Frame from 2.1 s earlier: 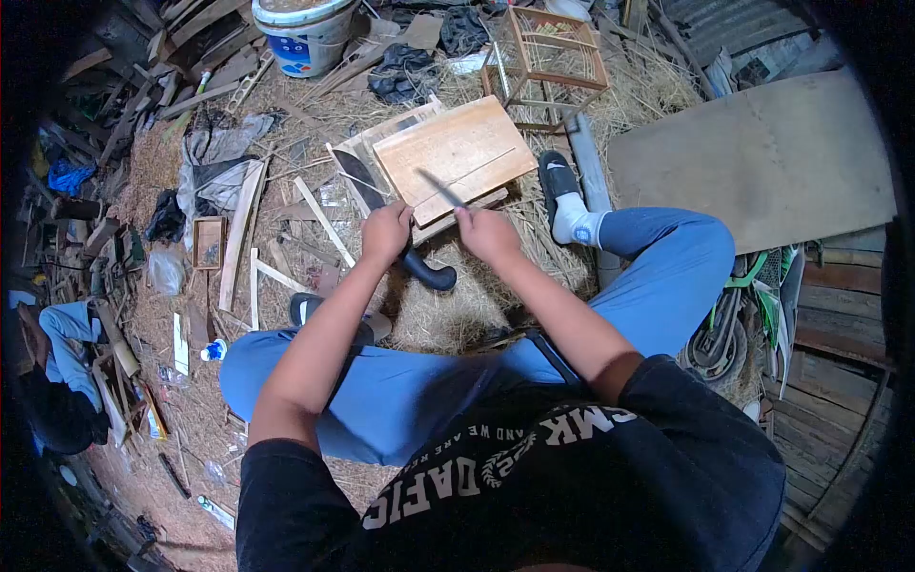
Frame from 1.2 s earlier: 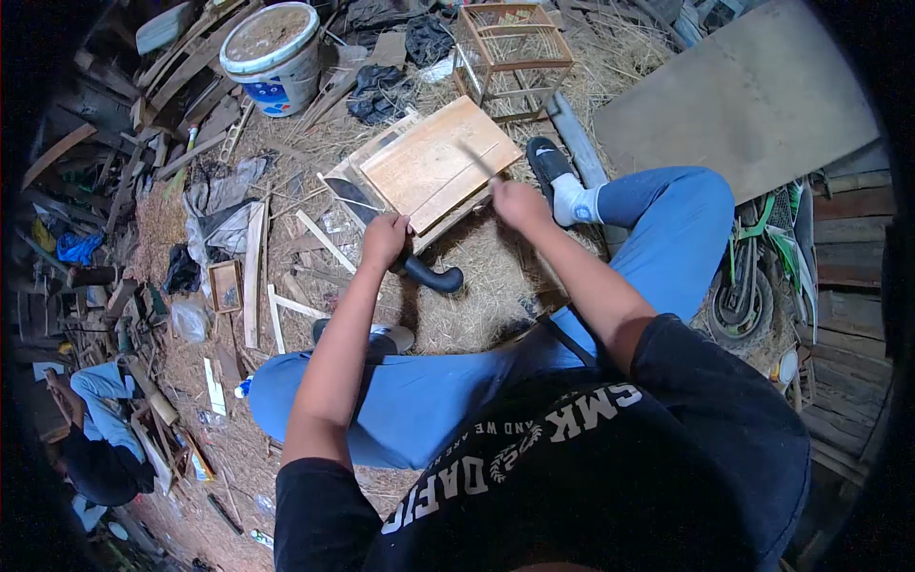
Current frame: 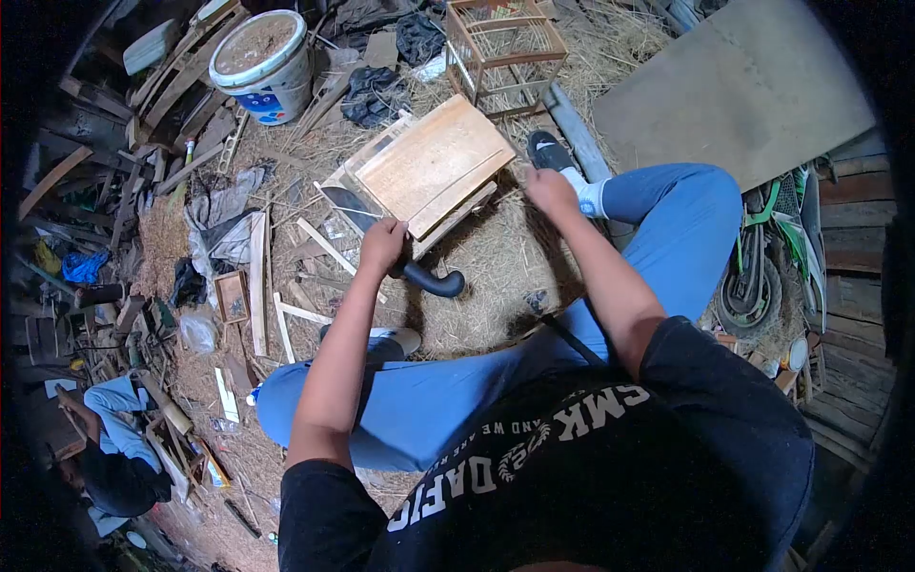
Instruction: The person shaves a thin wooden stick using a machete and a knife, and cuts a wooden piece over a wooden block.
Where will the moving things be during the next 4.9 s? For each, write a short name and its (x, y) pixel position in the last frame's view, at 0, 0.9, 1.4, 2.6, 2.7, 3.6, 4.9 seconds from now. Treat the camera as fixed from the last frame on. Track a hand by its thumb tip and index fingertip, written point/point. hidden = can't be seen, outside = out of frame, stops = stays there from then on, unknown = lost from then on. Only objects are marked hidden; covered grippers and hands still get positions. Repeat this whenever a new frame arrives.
small steel knife with black handle: (519, 163) (528, 154) (468, 181) (437, 205) (421, 220) (423, 218) (423, 213)
right hand: (528, 166)/(536, 183) (526, 164)/(533, 185) (482, 195)/(494, 212) (453, 213)/(467, 228) (437, 225)/(454, 239) stops

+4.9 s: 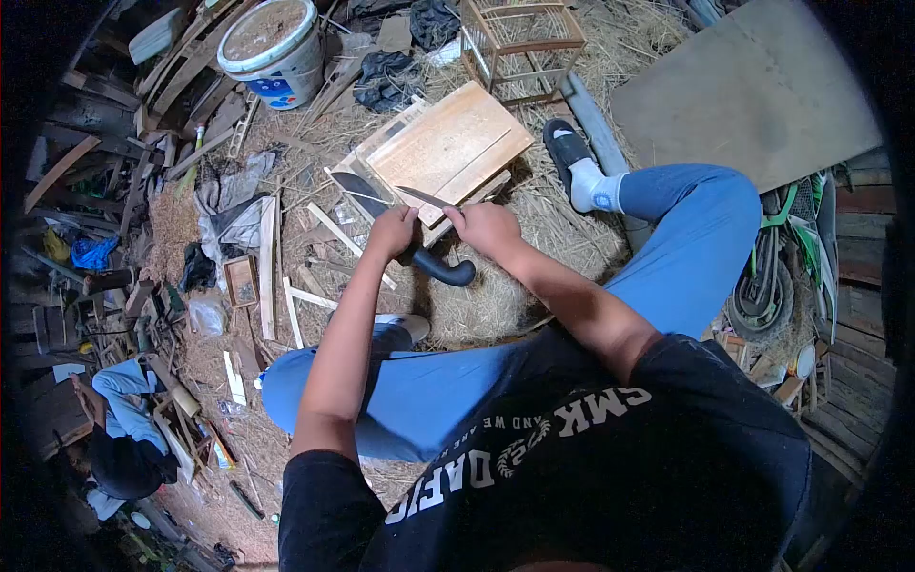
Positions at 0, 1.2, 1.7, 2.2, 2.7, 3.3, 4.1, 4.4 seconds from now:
small steel knife with black handle: (435, 202) (537, 146) (434, 211) (466, 182) (560, 129) outside outside (606, 193)
thin wooden stick: (459, 173) (460, 168) (456, 168) (458, 168) (459, 169) (451, 85) (518, 103) (629, 349)
left hand: (415, 209)/(410, 219) (416, 209)/(410, 217) (415, 207)/(411, 214) (416, 209)/(411, 219) (416, 209)/(410, 218) (425, 154)/(436, 185) (538, 119)/(552, 130) (635, 324)/(644, 297)
right hand: (448, 211)/(469, 226) (540, 154)/(552, 175) (447, 220)/(470, 232) (482, 187)/(501, 204) (564, 133)/(576, 154) outside outside/(469, 43) (683, 202)/(645, 177)

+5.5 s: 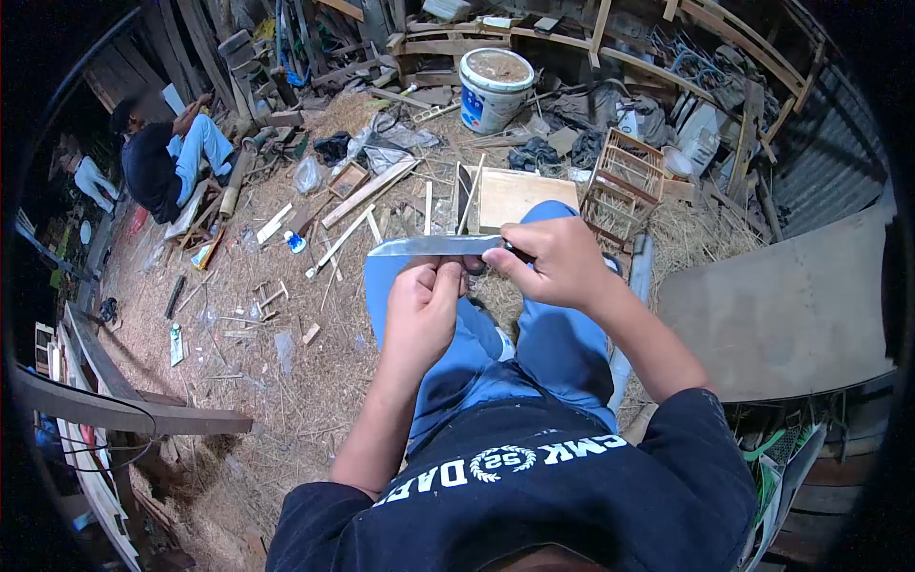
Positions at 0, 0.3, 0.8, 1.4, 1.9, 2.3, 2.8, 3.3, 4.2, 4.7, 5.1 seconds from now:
small steel knife with black handle: (460, 246) (447, 249) (426, 254) (545, 136) (507, 159) (618, 128) (433, 268) (471, 262) (427, 275) (420, 287) (448, 242)
thin wooden stick: (457, 237) (452, 258) (434, 239) (494, 186) (513, 146) (484, 191) (440, 254) (464, 282) (421, 284) (431, 273) (423, 282)
left hand: (458, 257)/(478, 267) (447, 275)/(468, 284) (429, 266)/(447, 269) (486, 196)/(491, 213) (502, 161)/(511, 171) (475, 208)/(482, 224) (429, 291)/(444, 291) (457, 299)/(471, 304) (417, 307)/(427, 309) (423, 307)/(430, 308) (421, 302)/(434, 303)
right hand: (489, 261)/(526, 260) (519, 186)/(523, 190) (458, 264)/(491, 263) (552, 160)/(565, 171) (529, 165)/(558, 173) (613, 141)/(614, 141) (464, 285)/(492, 276) (505, 280)/(531, 279) (449, 286)/(481, 277) (446, 298)/(481, 292) (475, 255)/(500, 262)

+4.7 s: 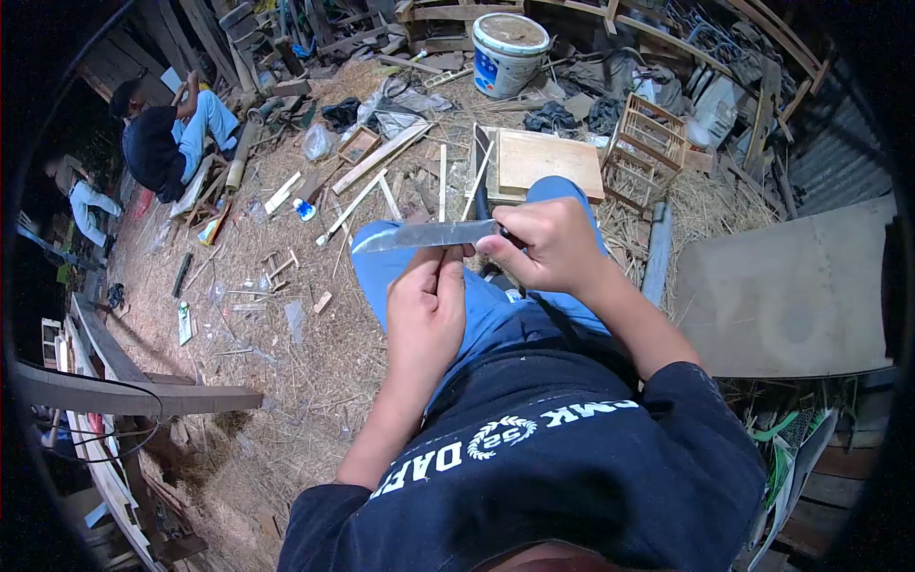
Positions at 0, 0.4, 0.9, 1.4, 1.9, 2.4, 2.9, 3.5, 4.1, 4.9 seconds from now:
small steel knife with black handle: (450, 233) (480, 185) (527, 146) (460, 242) (474, 210) (497, 172) (462, 245) (461, 246) (459, 247) (467, 217)
thin wooden stick: (463, 217) (453, 228) (460, 237) (464, 224) (456, 226) (452, 236) (470, 227) (461, 245) (466, 228) (457, 249)
left hand: (454, 255)/(461, 257) (452, 249)/(465, 251) (459, 254)/(470, 255) (454, 266)/(457, 257) (457, 255)/(467, 251) (452, 260)/(465, 264) (460, 260)/(467, 261) (460, 267)/(472, 271) (457, 258)/(473, 266) (454, 262)/(468, 275)
right hand: (481, 245)/(516, 241) (512, 197)/(536, 209) (540, 166)/(539, 175) (487, 254)/(523, 247) (499, 222)/(530, 226) (511, 192)/(525, 197) (488, 253)/(527, 242) (510, 189)/(527, 197) (487, 257)/(520, 251) (491, 245)/(526, 234)

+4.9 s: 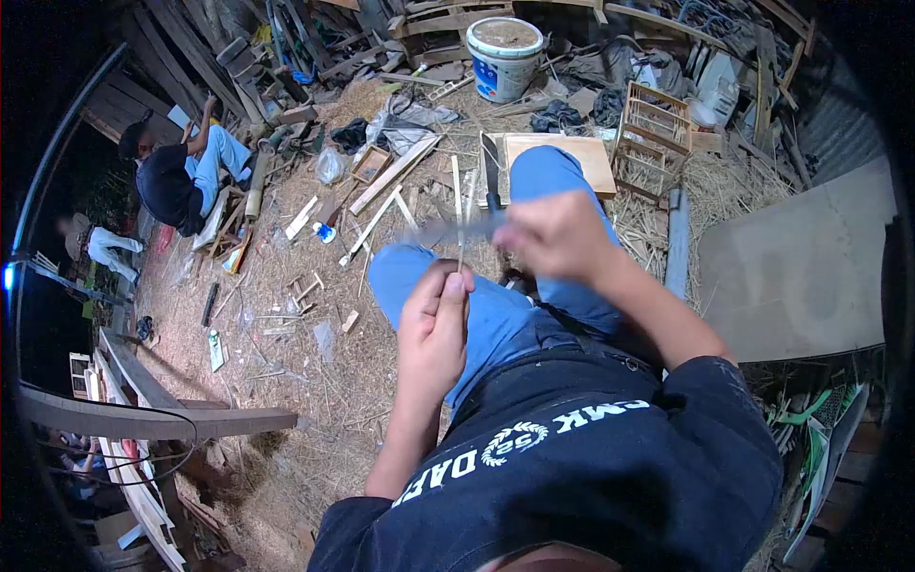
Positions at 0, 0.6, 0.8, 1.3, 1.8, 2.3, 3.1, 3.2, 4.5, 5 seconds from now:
small steel knife with black handle: (469, 229) (500, 224) (514, 158) (472, 242) (463, 240) (503, 148) (524, 249) (516, 269) (512, 126) (513, 110)
thin wooden stick: (460, 262) (455, 262) (453, 262) (450, 237) (442, 267) (461, 280) (455, 269) (458, 274) (435, 251) (450, 216)
left hand: (459, 275)/(474, 286) (452, 275)/(470, 285) (451, 278)/(469, 288) (442, 280)/(460, 287) (438, 277)/(455, 285) (452, 288)/(466, 304) (451, 276)/(463, 290) (453, 278)/(465, 292) (422, 208)/(430, 212) (439, 181)/(448, 184)
right hand: (494, 254)/(529, 239) (499, 238)/(531, 234) (527, 175)/(540, 191) (494, 245)/(528, 231) (483, 252)/(514, 245) (519, 173)/(528, 183) (491, 243)/(517, 240) (487, 263)/(515, 252) (526, 163)/(532, 152) (489, 187)/(492, 179)

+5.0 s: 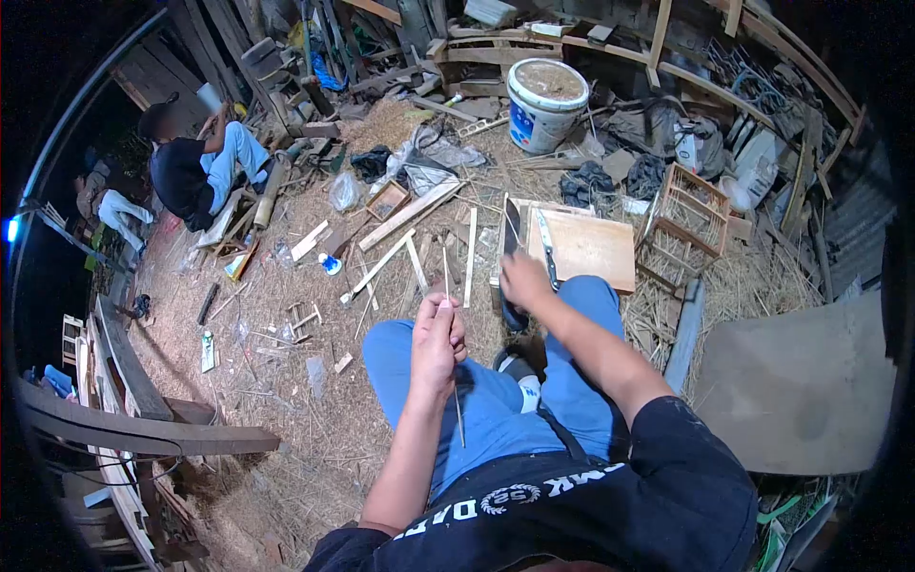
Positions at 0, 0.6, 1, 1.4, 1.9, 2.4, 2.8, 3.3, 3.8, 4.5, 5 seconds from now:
machete with curved black handle: (510, 247) (509, 254) (515, 255) (509, 195) (474, 218) (459, 304) (461, 324) (479, 250) (492, 168) (484, 186) (455, 322)
thin wooden stick: (453, 343) (449, 338) (434, 359) (412, 371) (431, 355) (441, 371) (437, 464) (449, 382) (450, 363) (457, 371) (458, 381)
left hand: (447, 301)/(457, 305) (445, 300)/(452, 305) (428, 318)/(435, 320) (401, 322)/(405, 328) (426, 306)/(438, 313) (442, 322)/(455, 331) (460, 342)/(468, 326) (451, 321)/(462, 322) (451, 330)/(462, 327) (460, 331)/(474, 329) (458, 338)/(468, 332)
right hand: (504, 275)/(508, 266) (499, 300)/(501, 275) (500, 273)/(512, 257) (511, 275)/(523, 242) (498, 306)/(517, 292) (510, 331)/(550, 289) (517, 343)/(562, 281) (542, 285)/(589, 257) (559, 226)/(603, 221) (549, 250)/(581, 241) (509, 332)/(562, 290)

